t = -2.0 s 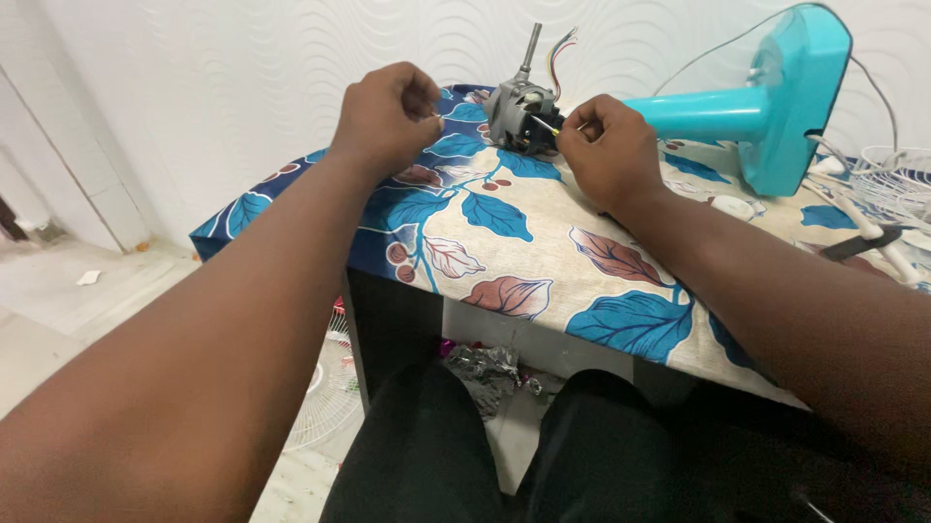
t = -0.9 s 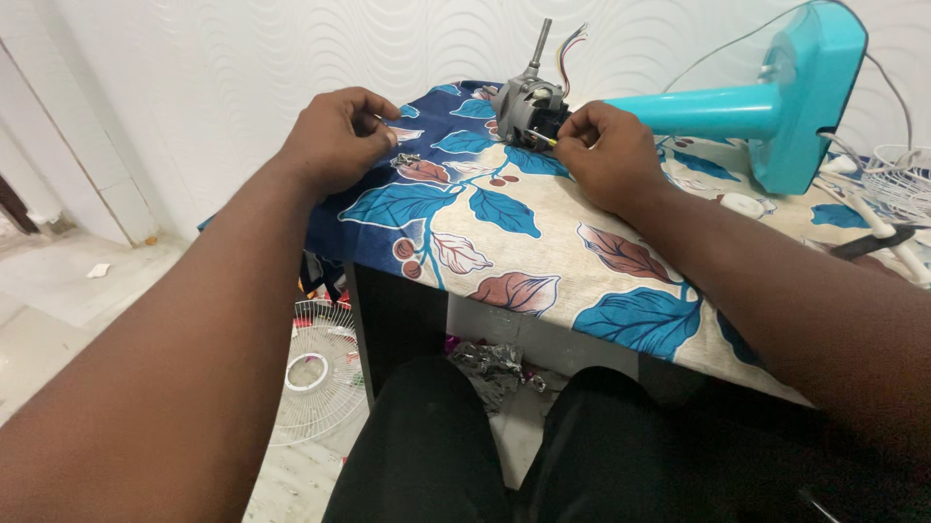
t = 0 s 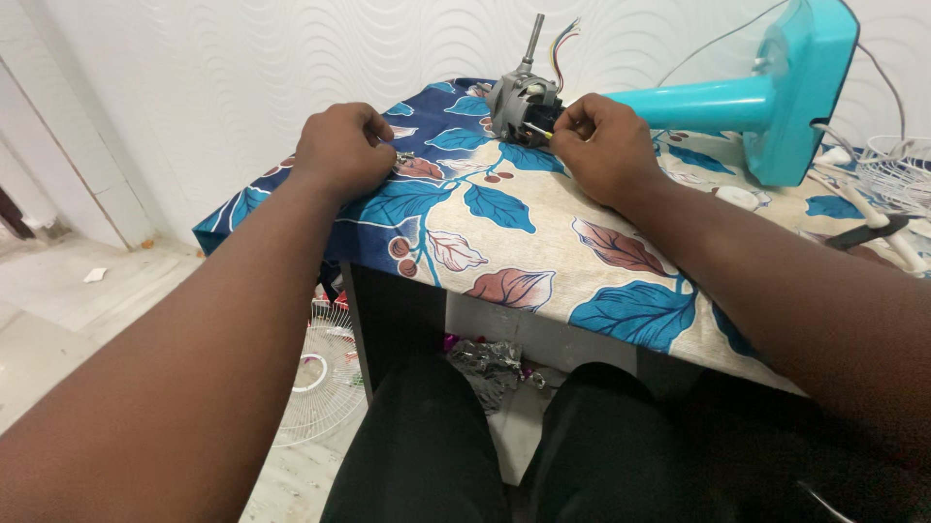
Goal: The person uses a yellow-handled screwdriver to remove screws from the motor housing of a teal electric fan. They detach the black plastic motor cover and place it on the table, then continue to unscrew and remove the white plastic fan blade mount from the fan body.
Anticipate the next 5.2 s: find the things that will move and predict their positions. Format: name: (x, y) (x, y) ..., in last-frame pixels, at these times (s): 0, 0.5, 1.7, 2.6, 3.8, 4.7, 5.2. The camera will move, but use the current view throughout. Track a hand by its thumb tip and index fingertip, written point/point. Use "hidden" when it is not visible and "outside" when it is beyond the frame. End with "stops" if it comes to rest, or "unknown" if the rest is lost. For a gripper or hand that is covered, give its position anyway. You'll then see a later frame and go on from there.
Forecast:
yellow-handled screwdriver: (547, 134) (546, 132) (562, 129) stops
grey metal fan motor: (518, 106) (518, 106) (530, 102) stops
left hand: (382, 152)/(383, 139) (382, 155)/(385, 141) (518, 129)/(531, 92) (517, 132)/(531, 96) (525, 130)/(534, 96) (526, 112)/(533, 100) (526, 111)/(531, 102)
right hand: (561, 138)/(566, 131) (560, 135)/(564, 130) (576, 127)/(580, 122) (578, 128)/(586, 125) (580, 131)/(570, 140) (571, 145)/(582, 139) (581, 133)/(580, 133)

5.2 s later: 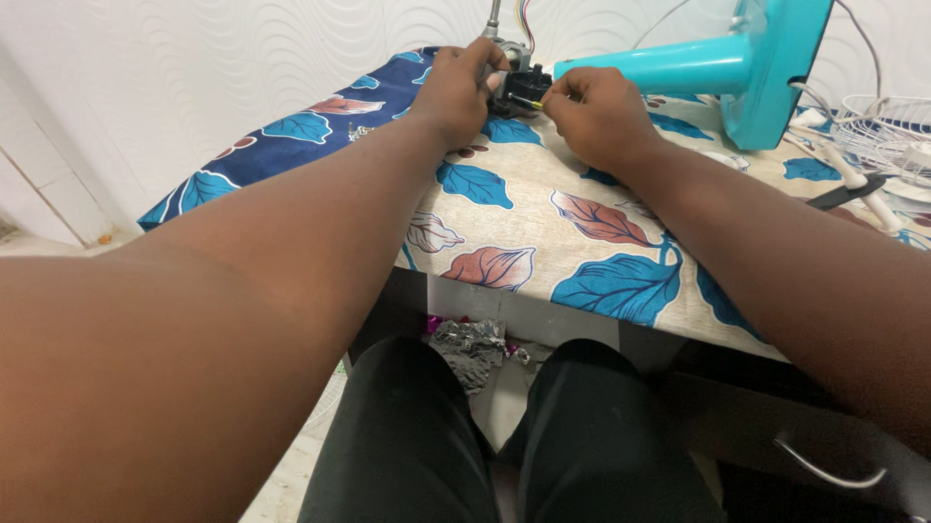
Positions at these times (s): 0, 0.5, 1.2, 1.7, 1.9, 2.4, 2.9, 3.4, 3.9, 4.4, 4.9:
left hand: (493, 82)/(498, 73) (495, 79)/(500, 65) (494, 80)/(499, 70) (498, 79)/(502, 69) (497, 79)/(501, 68) (496, 80)/(500, 67) (506, 109)/(501, 63) stops
right hand: (551, 103)/(550, 104) (545, 122)/(556, 101) (554, 109)/(555, 110) (552, 107)/(554, 106) (556, 100)/(553, 108) (556, 95)/(562, 96) (555, 101)/(562, 85) (548, 106)/(561, 88) (550, 113)/(563, 86) stops

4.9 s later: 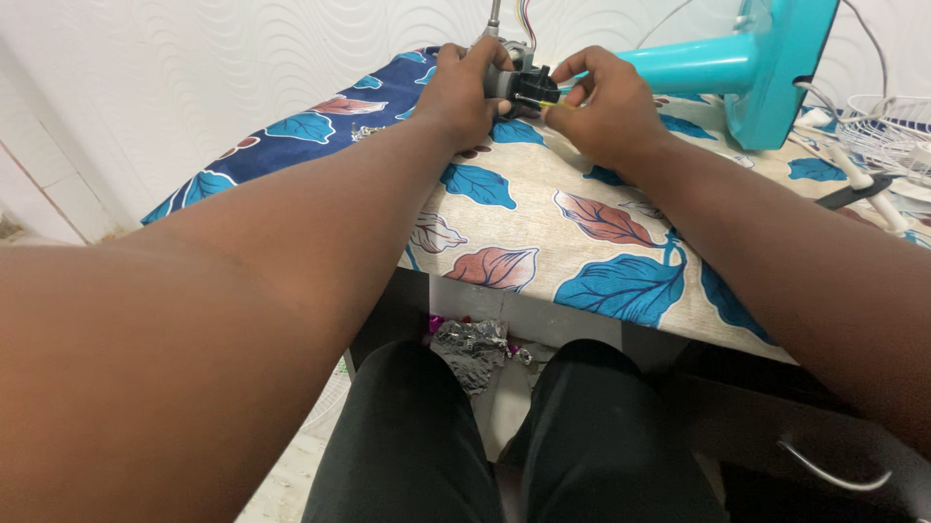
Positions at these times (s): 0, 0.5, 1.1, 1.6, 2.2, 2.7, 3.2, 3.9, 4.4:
yellow-handled screwdriver: (544, 105) (547, 104) (542, 102) (550, 102) (540, 102) (547, 102) (547, 103) (550, 101) (569, 92)
right hand: (551, 116)/(562, 82) (552, 122)/(560, 78) (550, 111)/(562, 75) (551, 119)/(559, 72) (552, 101)/(567, 75) (549, 116)/(561, 72) (544, 122)/(552, 86) (557, 115)/(558, 104) (533, 122)/(554, 61)

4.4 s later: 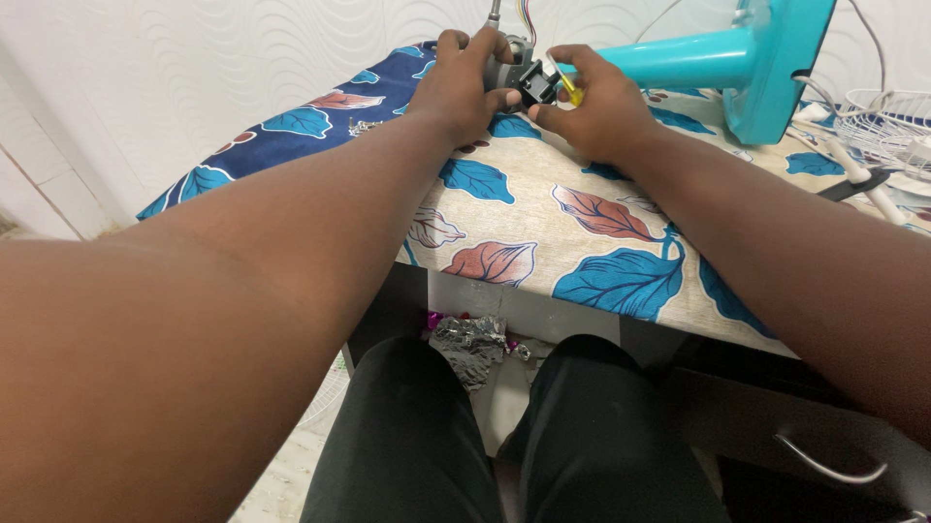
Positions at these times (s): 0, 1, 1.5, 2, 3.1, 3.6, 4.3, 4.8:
yellow-handled screwdriver: (569, 87) (575, 81) (578, 76) stops
black plastic motor cover: (538, 86) (549, 100) (547, 109) (547, 112) (534, 113) stops
left hand: (514, 99)/(502, 56) (516, 105)/(500, 55) (515, 103)/(489, 47) (526, 106)/(516, 81) (528, 95)/(519, 84) (531, 96)/(522, 84) (522, 100)/(515, 90) (538, 87)/(539, 65)
right hand: (533, 118)/(554, 56) (552, 111)/(568, 78) (552, 100)/(568, 87) (548, 102)/(560, 88) (539, 87)/(542, 81) (533, 95)/(541, 91) (551, 77)/(558, 80) (544, 76)/(545, 88)

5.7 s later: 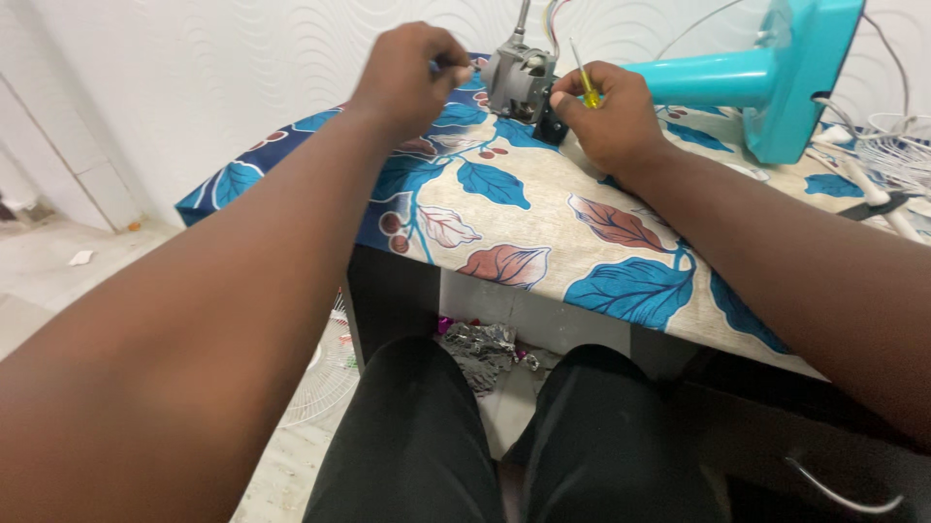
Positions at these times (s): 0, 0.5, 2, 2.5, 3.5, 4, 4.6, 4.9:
yellow-handled screwdriver: (588, 87) (582, 85) (589, 93) (610, 84) (619, 135) (624, 161) stops
black plastic motor cover: (550, 121) (544, 118) (548, 116) (570, 106) (561, 117) (570, 121) (631, 134) (703, 142)
left hand: (468, 75)/(462, 63) (370, 100)/(367, 93) (361, 124)/(350, 115) (357, 118)/(350, 110) (551, 99)/(541, 112) (557, 101)/(545, 117) (622, 101)/(603, 119) (692, 105)/(667, 126)
right hand: (558, 102)/(562, 98) (553, 101)/(558, 96) (558, 123)/(578, 94) (580, 104)/(591, 99) (586, 109)/(595, 120) (590, 104)/(590, 112) (651, 127)/(654, 123) (728, 141)/(730, 132)

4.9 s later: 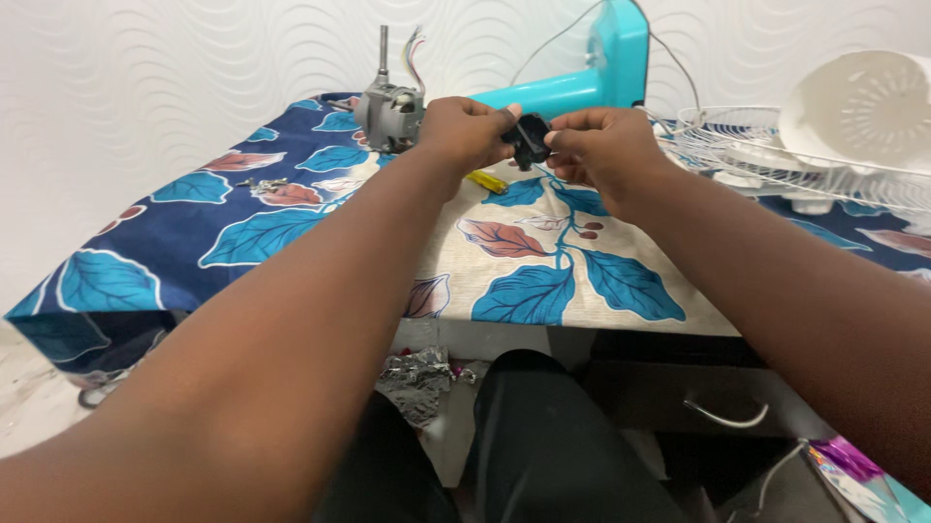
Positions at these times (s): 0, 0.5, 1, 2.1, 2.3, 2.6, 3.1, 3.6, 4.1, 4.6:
yellow-handled screwdriver: (483, 179) (483, 179) (483, 179) (483, 179) (483, 179) (483, 179) (483, 179) (483, 179) (483, 179) (435, 157)
black plastic motor cover: (528, 141) (612, 150) (655, 165) (682, 163) (683, 163) (680, 162) (665, 165) (649, 167) stops
left hand: (515, 109)/(501, 129) (594, 129)/(593, 132) (639, 145)/(634, 150) (661, 151)/(658, 152) (660, 151)/(657, 152) (646, 144)/(644, 143) (569, 120)/(565, 122) (438, 94)/(437, 97) (363, 96)/(341, 91) (399, 108)/(334, 90)
right hand: (548, 137)/(550, 129) (637, 160)/(641, 157) (682, 175)/(685, 171) (706, 166)/(705, 161) (709, 165)/(709, 161) (707, 158)/(711, 150) (618, 136)/(621, 129) (511, 148)/(513, 141) (440, 156)/(447, 149) (429, 174)/(440, 161)

